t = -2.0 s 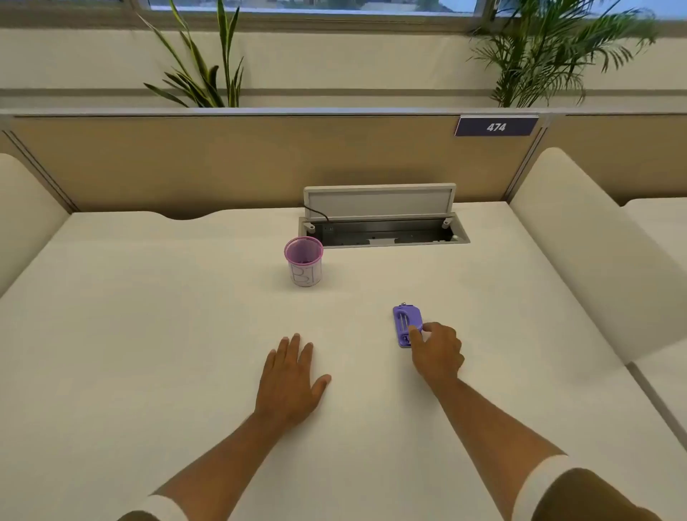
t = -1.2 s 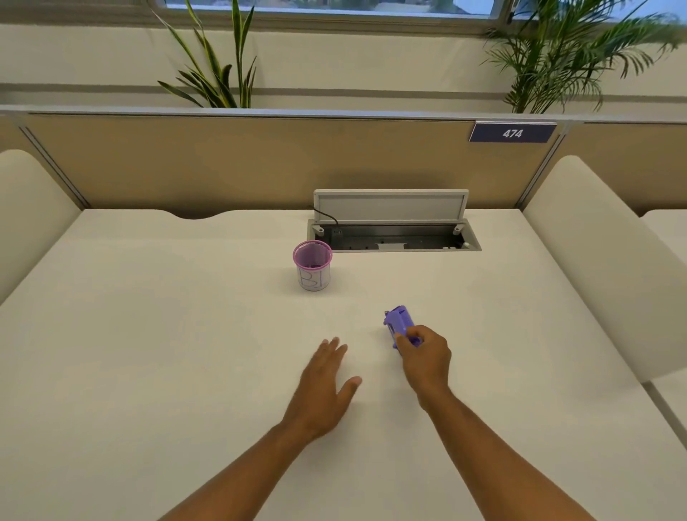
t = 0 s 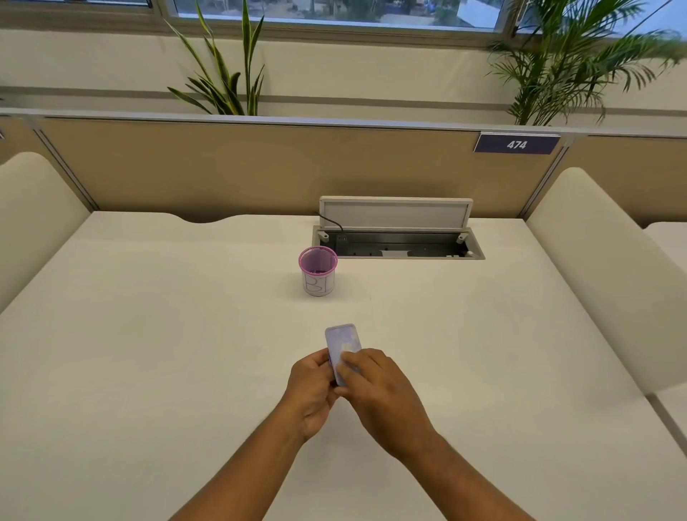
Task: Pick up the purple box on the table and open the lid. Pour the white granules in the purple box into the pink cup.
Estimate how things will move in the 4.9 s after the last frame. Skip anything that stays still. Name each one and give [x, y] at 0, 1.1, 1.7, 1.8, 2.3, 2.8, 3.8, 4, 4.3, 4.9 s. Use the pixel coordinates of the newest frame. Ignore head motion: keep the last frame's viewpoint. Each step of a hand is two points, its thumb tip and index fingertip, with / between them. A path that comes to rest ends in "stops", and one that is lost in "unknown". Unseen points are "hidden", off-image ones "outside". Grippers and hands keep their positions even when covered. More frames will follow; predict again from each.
purple box (hole punch): [342, 353] [342, 361] [340, 355] [339, 356] [332, 360] [310, 320] [303, 216] [308, 226] [312, 235] [317, 245]
clear plastic lid: [343, 346] [346, 338] [387, 330] [395, 334] [398, 363] [392, 365] [390, 350] stops
left hand: [339, 359]/[350, 352] [333, 352]/[347, 347] [332, 371]/[344, 353] [331, 371]/[342, 353] [323, 378]/[329, 359] [303, 331]/[311, 320] [297, 208]/[297, 211] [303, 218]/[302, 222] [306, 226]/[306, 229] [307, 232]/[310, 231]
right hand: [340, 392]/[344, 365] [359, 353]/[358, 351] [411, 336]/[409, 342] [416, 343]/[414, 349] [415, 379]/[416, 388] [402, 347]/[402, 357] [329, 222]/[331, 212] [327, 226]/[332, 215] [325, 238]/[332, 226] [321, 254]/[327, 235]

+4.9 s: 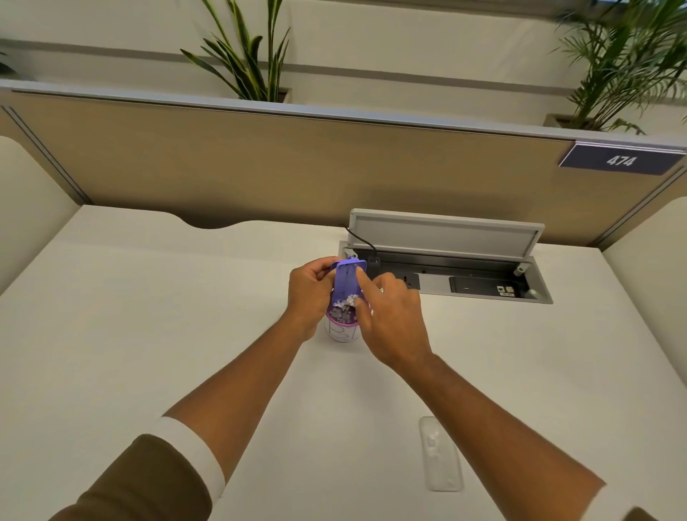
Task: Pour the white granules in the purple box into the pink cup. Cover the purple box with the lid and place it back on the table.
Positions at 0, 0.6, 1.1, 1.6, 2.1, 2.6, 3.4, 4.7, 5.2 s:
purple box (hole punch): [347, 281] [346, 281] [349, 283] [352, 287] [354, 284] [347, 276] [317, 254] [371, 448] [370, 470]
clear plastic lid: [440, 453] [440, 453] [440, 453] [440, 453] [440, 453] [440, 453] [440, 453] [449, 466] [465, 465]
left hand: [335, 266]/[338, 261] [335, 266]/[337, 259] [335, 264]/[339, 257] [341, 266]/[346, 259] [340, 267]/[346, 259] [334, 265]/[335, 255] [306, 253]/[311, 245] [350, 432]/[373, 433] [343, 450]/[367, 445]
right hand: [353, 302]/[362, 275] [353, 303]/[358, 289] [349, 308]/[353, 297] [350, 313]/[354, 301] [344, 312]/[347, 297] [348, 308]/[358, 300] [369, 306]/[369, 292] [435, 476]/[466, 470] [469, 474]/[464, 488]

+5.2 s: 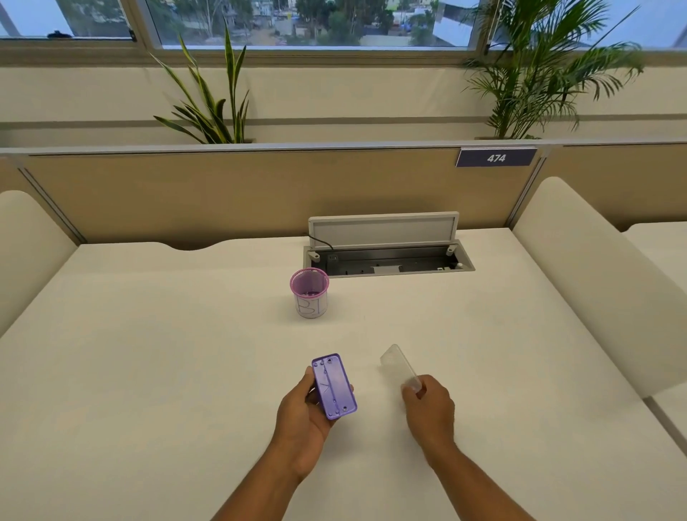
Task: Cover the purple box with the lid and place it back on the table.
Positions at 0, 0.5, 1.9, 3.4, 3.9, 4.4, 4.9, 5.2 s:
purple box (hole punch): [334, 387] [349, 387] [345, 382] [345, 379] [343, 372] [361, 356] [410, 359] [417, 358]
clear plastic lid: [400, 368] [375, 357] [345, 373] [345, 376] [343, 367] [366, 353] hidden hidden
left hand: [311, 373]/[331, 372] [329, 374]/[350, 373] [326, 369]/[350, 369] [330, 359]/[350, 355] [325, 355]/[346, 355] [320, 346]/[348, 347] [335, 376]/[325, 354] [326, 399]/[312, 363]
right hand: [410, 384]/[408, 395] [389, 373]/[384, 351] [348, 419]/[340, 386] [348, 406]/[350, 352] [346, 397]/[350, 376] [368, 378]/[371, 370] [419, 372]/[417, 371] [426, 370]/[425, 370]

